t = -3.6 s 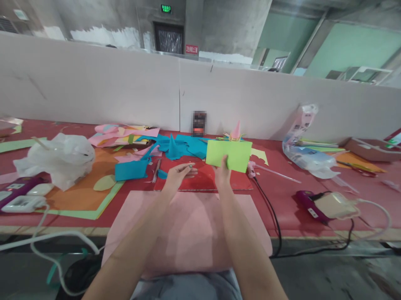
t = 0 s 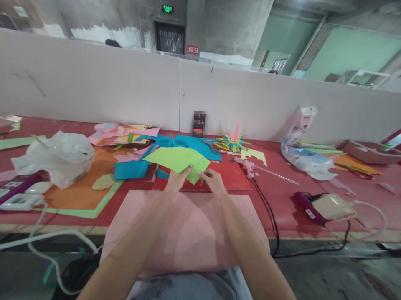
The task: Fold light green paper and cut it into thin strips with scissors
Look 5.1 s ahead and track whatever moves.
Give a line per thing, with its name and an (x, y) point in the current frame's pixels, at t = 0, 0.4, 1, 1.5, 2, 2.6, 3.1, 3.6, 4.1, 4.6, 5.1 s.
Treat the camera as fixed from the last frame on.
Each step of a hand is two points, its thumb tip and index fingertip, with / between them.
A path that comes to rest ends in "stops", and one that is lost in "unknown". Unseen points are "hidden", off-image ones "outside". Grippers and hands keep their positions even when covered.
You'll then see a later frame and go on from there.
light green paper sheet: (180, 159) (180, 159) (181, 159) (179, 157) (184, 157) (189, 158) (190, 159) (191, 157) (190, 156) (190, 155) (191, 151)
left hand: (191, 167)/(189, 160) (191, 166)/(188, 160) (191, 167)/(189, 160) (189, 165)/(185, 158) (194, 163)/(189, 157) (196, 162)/(193, 157) (197, 163)/(194, 157) (198, 163)/(194, 156) (198, 162)/(193, 156) (195, 160)/(190, 153) (195, 159)/(192, 153)
right hand: (199, 174)/(203, 177) (200, 172)/(201, 174) (200, 172)/(204, 175) (200, 172)/(200, 172) (206, 169)/(206, 169) (206, 170)/(209, 172) (206, 171)/(210, 172) (208, 170)/(209, 171) (208, 169)/(209, 171) (209, 168)/(211, 171) (214, 165)/(213, 164)

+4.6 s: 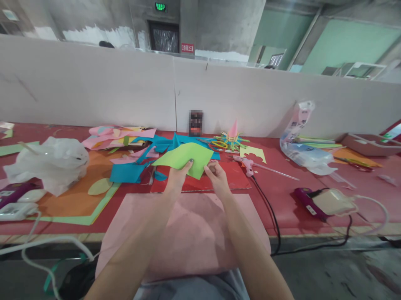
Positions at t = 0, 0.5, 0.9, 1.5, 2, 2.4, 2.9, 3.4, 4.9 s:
light green paper sheet: (186, 156) (188, 152) (177, 150) (222, 159) (218, 162) (213, 163) (214, 163) (216, 163) (230, 157)
left hand: (192, 160)/(187, 154) (192, 160)/(189, 153) (199, 169)/(202, 166) (204, 175)/(205, 165) (194, 167)/(192, 172) (199, 171)/(195, 172) (199, 173)/(199, 174) (197, 173)/(199, 172) (191, 170)/(190, 172)
right hand: (207, 168)/(209, 171) (211, 165)/(211, 164) (201, 176)/(206, 153) (223, 165)/(221, 163) (218, 163)/(213, 162) (203, 170)/(205, 162) (203, 169)/(205, 162) (202, 171)/(204, 164) (227, 163)/(231, 158)

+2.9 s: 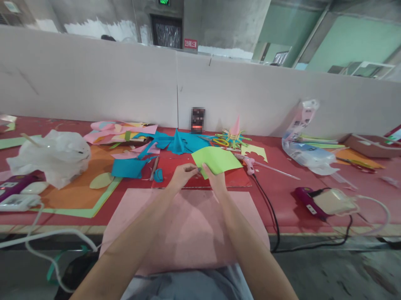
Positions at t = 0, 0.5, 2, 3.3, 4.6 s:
light green paper sheet: (216, 160) (217, 160) (231, 154) (209, 158) (207, 157)
left hand: (200, 169)/(200, 170) (198, 170)/(200, 169) (192, 166)/(191, 168) (188, 163)/(188, 164) (189, 161)/(192, 164)
right hand: (204, 166)/(206, 159) (203, 168)/(205, 161) (228, 160)/(232, 155) (224, 163)/(227, 152) (225, 173)/(215, 157)

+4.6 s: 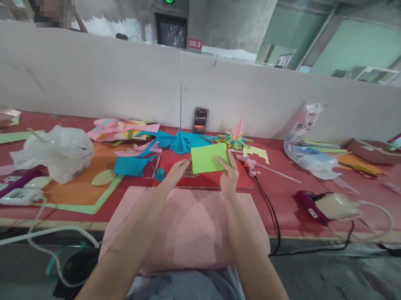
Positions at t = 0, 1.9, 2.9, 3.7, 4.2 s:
light green paper sheet: (209, 157) (220, 156) stops

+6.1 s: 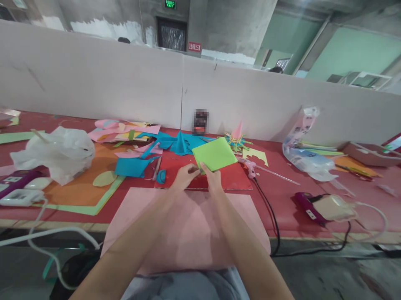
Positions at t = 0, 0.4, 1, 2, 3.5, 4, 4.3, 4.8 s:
light green paper sheet: (214, 155) (213, 154) (206, 150) (206, 152) (207, 155) stops
right hand: (203, 164)/(204, 162) (204, 164)/(202, 163) (206, 164)/(202, 166) (204, 164)/(204, 172) stops

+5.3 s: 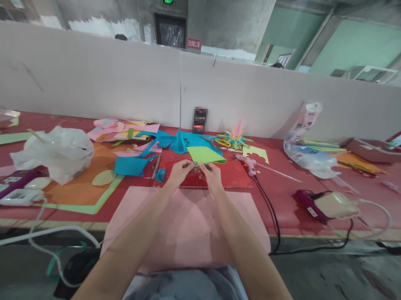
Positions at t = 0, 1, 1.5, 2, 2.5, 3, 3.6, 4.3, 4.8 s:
light green paper sheet: (205, 155) (205, 155) (210, 151) stops

